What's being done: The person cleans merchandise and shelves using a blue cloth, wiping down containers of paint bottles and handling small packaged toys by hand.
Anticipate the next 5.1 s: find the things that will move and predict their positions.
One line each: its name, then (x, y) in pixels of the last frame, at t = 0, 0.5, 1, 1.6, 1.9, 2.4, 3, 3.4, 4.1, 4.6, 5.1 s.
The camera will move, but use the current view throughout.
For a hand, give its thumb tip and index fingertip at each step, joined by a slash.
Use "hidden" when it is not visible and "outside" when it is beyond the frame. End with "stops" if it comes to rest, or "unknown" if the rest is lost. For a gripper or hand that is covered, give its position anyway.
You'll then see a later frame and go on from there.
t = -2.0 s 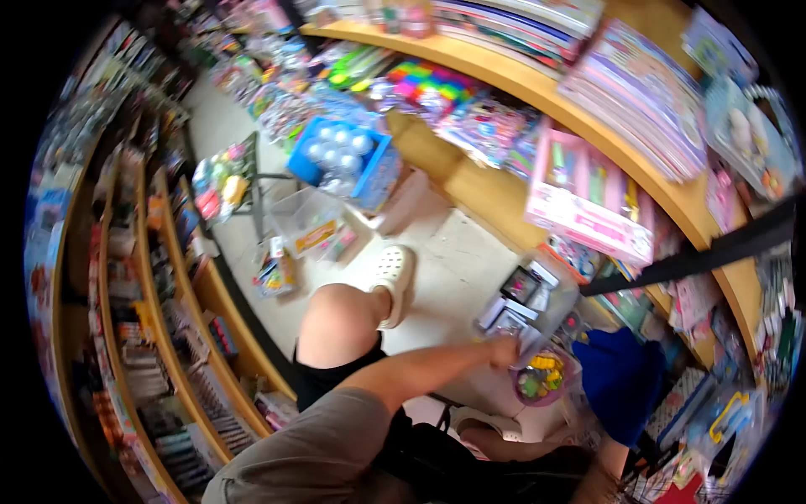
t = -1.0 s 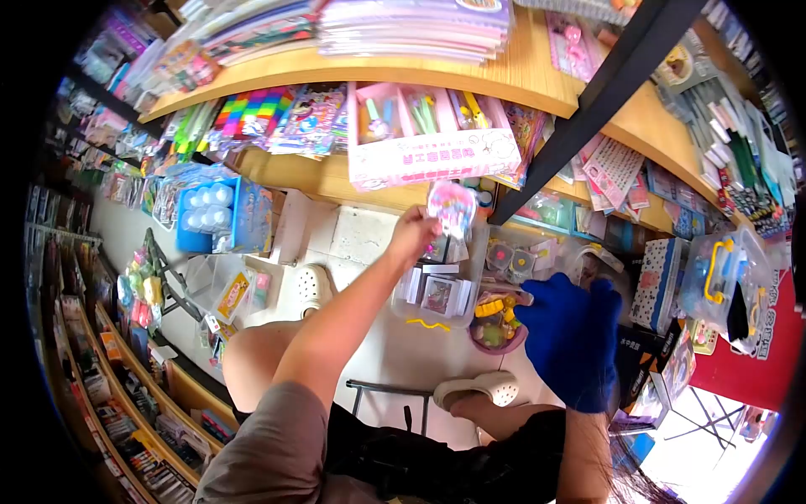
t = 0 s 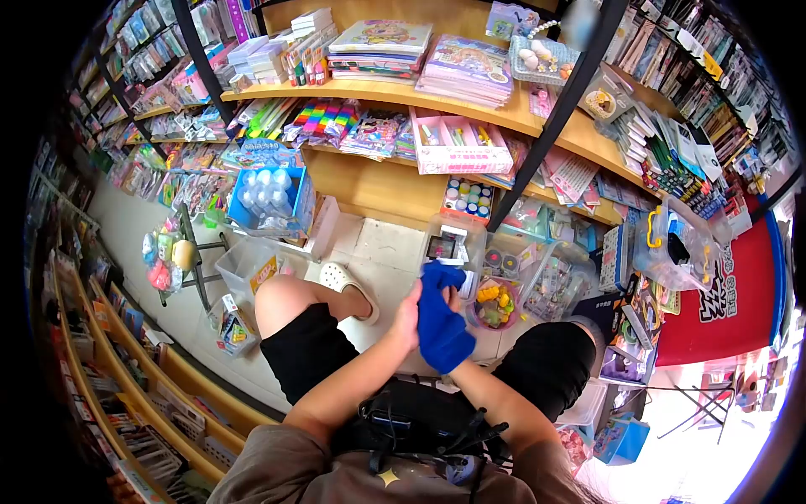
blue cleaning cloth: (442, 318) (459, 303) (414, 327) (413, 324) (375, 331) (364, 333) (364, 327) (351, 322) (311, 314) (336, 322) (378, 322)
small pink toy packet: (463, 299) (437, 320) (382, 305) (227, 362) (211, 336) (217, 319) stops
left hand: (419, 281)/(446, 282) (418, 300)/(426, 299) (357, 283)/(359, 285) (226, 370)/(228, 369) (208, 345)/(212, 343) (219, 334)/(223, 334) (230, 327)/(222, 322) (232, 315)/(223, 327) (225, 326)/(215, 331) (233, 351)/(222, 342) (224, 353)/(218, 355)
right hand: (432, 295)/(444, 279) (438, 294)/(434, 287) (390, 307)/(390, 304) (403, 295)/(392, 294) (360, 324)/(359, 317) (351, 320)/(349, 309) (359, 326)/(349, 310) (346, 317)/(344, 299) (303, 301)/(315, 301) (330, 325)/(321, 308) (362, 323)/(351, 305)

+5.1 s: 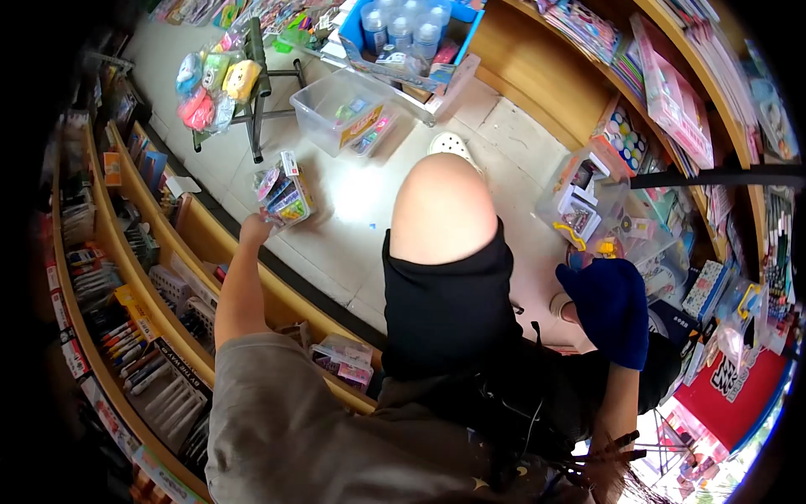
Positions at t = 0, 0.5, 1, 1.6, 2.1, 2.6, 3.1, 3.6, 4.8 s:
blue cleaning cloth: (608, 309) (704, 312) (704, 282) (701, 271) (700, 275) (693, 305) (635, 284) (633, 278) (620, 315)
small orange toy packet: hidden hidden hidden hidden hidden (652, 217) (642, 285) (646, 292) (328, 112)
left hand: (273, 221)/(264, 221) (406, 94)/(399, 91) (643, 149)/(640, 143) (646, 127)/(642, 124) (644, 128)/(640, 123) (639, 220)/(643, 204) (658, 299)/(654, 273) (649, 315)/(653, 266) (294, 133)/(291, 109)
right hand: (579, 294)/(572, 261) (697, 296)/(699, 268) (701, 273)/(701, 254) (698, 268)/(696, 253) (698, 271)/(696, 256) (696, 289)/(704, 276) (635, 259)/(643, 251) (651, 275)/(645, 249) (607, 305)/(610, 297)

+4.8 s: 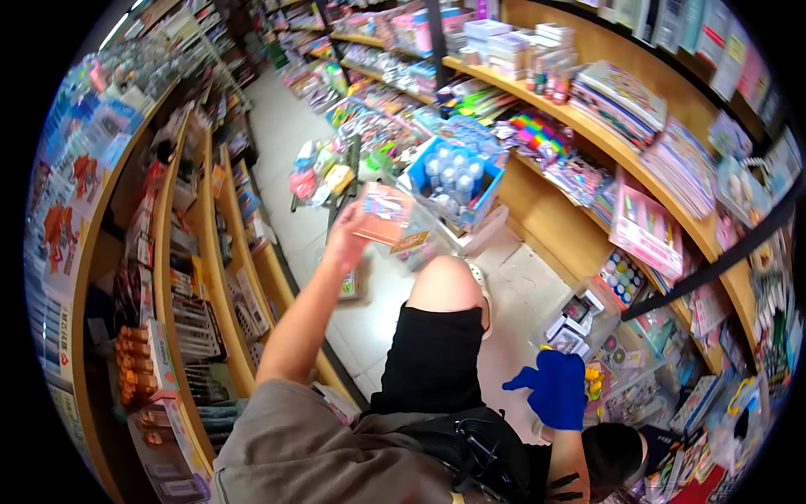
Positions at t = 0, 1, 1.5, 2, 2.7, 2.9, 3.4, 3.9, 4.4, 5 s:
blue cleaning cloth: (554, 387) (530, 390) (523, 373) (526, 401) (557, 383) (539, 371) (534, 372) (524, 372) (519, 372) (516, 376)
small orange toy packet: (383, 213) (334, 259) (332, 258) hidden hidden hidden hidden hidden hidden hidden
left hand: (365, 217)/(367, 206) (329, 262)/(329, 261) (322, 261)/(312, 262) (474, 237)/(480, 229) (540, 369)/(555, 367) (535, 363)/(547, 360) (526, 362)/(539, 356) (519, 362)/(531, 353) (513, 363)/(527, 352) (508, 370)/(522, 358)
right hand: (543, 378)/(544, 370) (513, 373)/(516, 374) (510, 359)/(506, 357) (550, 401)/(561, 398) (614, 435)/(618, 424) (640, 481)/(639, 474) outside outside (494, 503)/(490, 501) outside

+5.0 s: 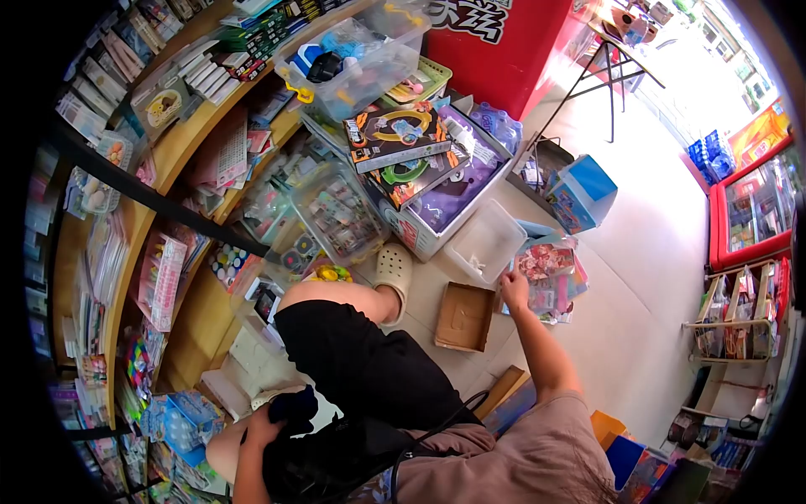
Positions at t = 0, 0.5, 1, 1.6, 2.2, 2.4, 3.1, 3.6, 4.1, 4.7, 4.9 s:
blue cleaning cloth: (293, 409) (294, 405) (291, 402) (278, 385) (269, 380) (273, 383) (275, 385) stops
crumpled white tissue: (476, 263) hidden hidden (274, 232) (236, 242) stops
left hand: (285, 423)/(275, 408) (288, 418)/(280, 406) (287, 412)/(279, 404) (278, 398)/(273, 385) (275, 399)/(271, 383) (277, 399)/(272, 385) (278, 402)/(274, 389) (280, 402)/(275, 387) (281, 403)/(277, 391) stops
right hand: (504, 276)/(503, 278) (465, 259)/(470, 266) (475, 251)/(478, 253) (274, 240)/(274, 224) (237, 246)/(237, 235) (235, 241)/(247, 221) (232, 243)/(236, 235) (229, 242)/(234, 232) (229, 231)/(226, 232) (226, 234)/(226, 232) (226, 236)/(229, 233)

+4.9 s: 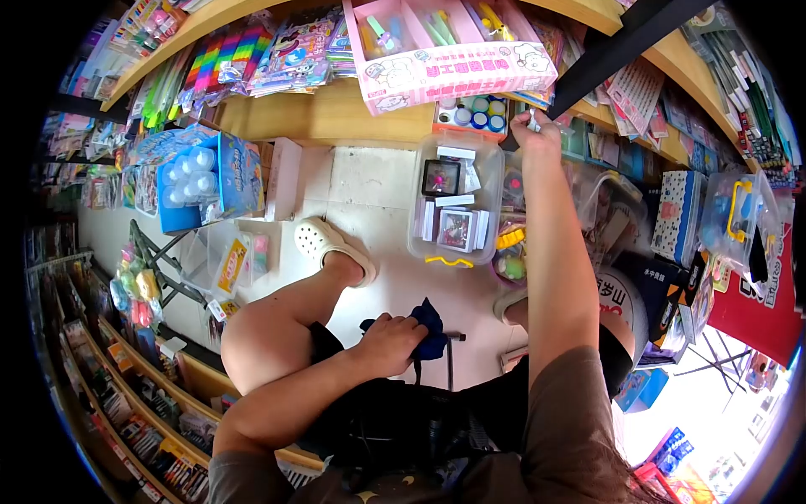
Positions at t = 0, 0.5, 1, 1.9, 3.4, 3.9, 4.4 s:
blue cleaning cloth: (423, 331) (425, 332) (419, 351) (358, 344) (298, 341) (249, 354) (233, 351)
crumpled white tissue: (534, 121) (506, 178) (468, 247) (397, 292) (361, 183) (347, 159) (379, 149)
left hand: (405, 352)/(419, 337) (406, 352)/(420, 335) (405, 362)/(415, 345) (387, 384)/(398, 376) (295, 361)/(297, 341) (260, 365)/(264, 353) (253, 367)/(251, 349)
right hand: (533, 111)/(537, 112) (502, 172)/(503, 170) (475, 232)/(460, 240) (385, 288)/(394, 270) (358, 187)/(357, 175) (344, 165)/(347, 152) (378, 152)/(378, 143)

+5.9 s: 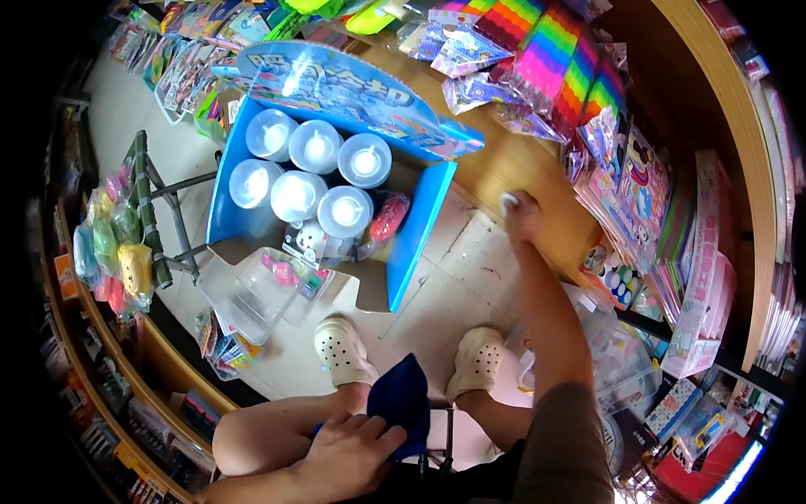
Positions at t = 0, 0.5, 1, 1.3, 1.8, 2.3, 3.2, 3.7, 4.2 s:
blue cleaning cloth: (398, 403) (418, 398) (403, 392) (397, 389) (395, 380) (390, 394) (410, 398) (407, 408) (410, 398)
crumpled white tissue: (509, 200) (505, 196) hidden hidden hidden hidden hidden hidden (526, 220)
left hand: (389, 464)/(400, 441) (403, 470)/(412, 445) (397, 463)/(405, 439) (384, 463)/(396, 434) (381, 459)/(396, 432) (378, 468)/(390, 446) (395, 468)/(410, 448) (397, 478)/(410, 462) (404, 477)/(414, 462)
right hand: (509, 201)/(510, 194) (502, 201)/(506, 197) (454, 175)/(440, 158) (444, 173)/(436, 158) (441, 158)/(438, 142) (514, 202)/(536, 190) (519, 197)/(535, 182) (533, 213)/(551, 199) (508, 242)/(522, 217)

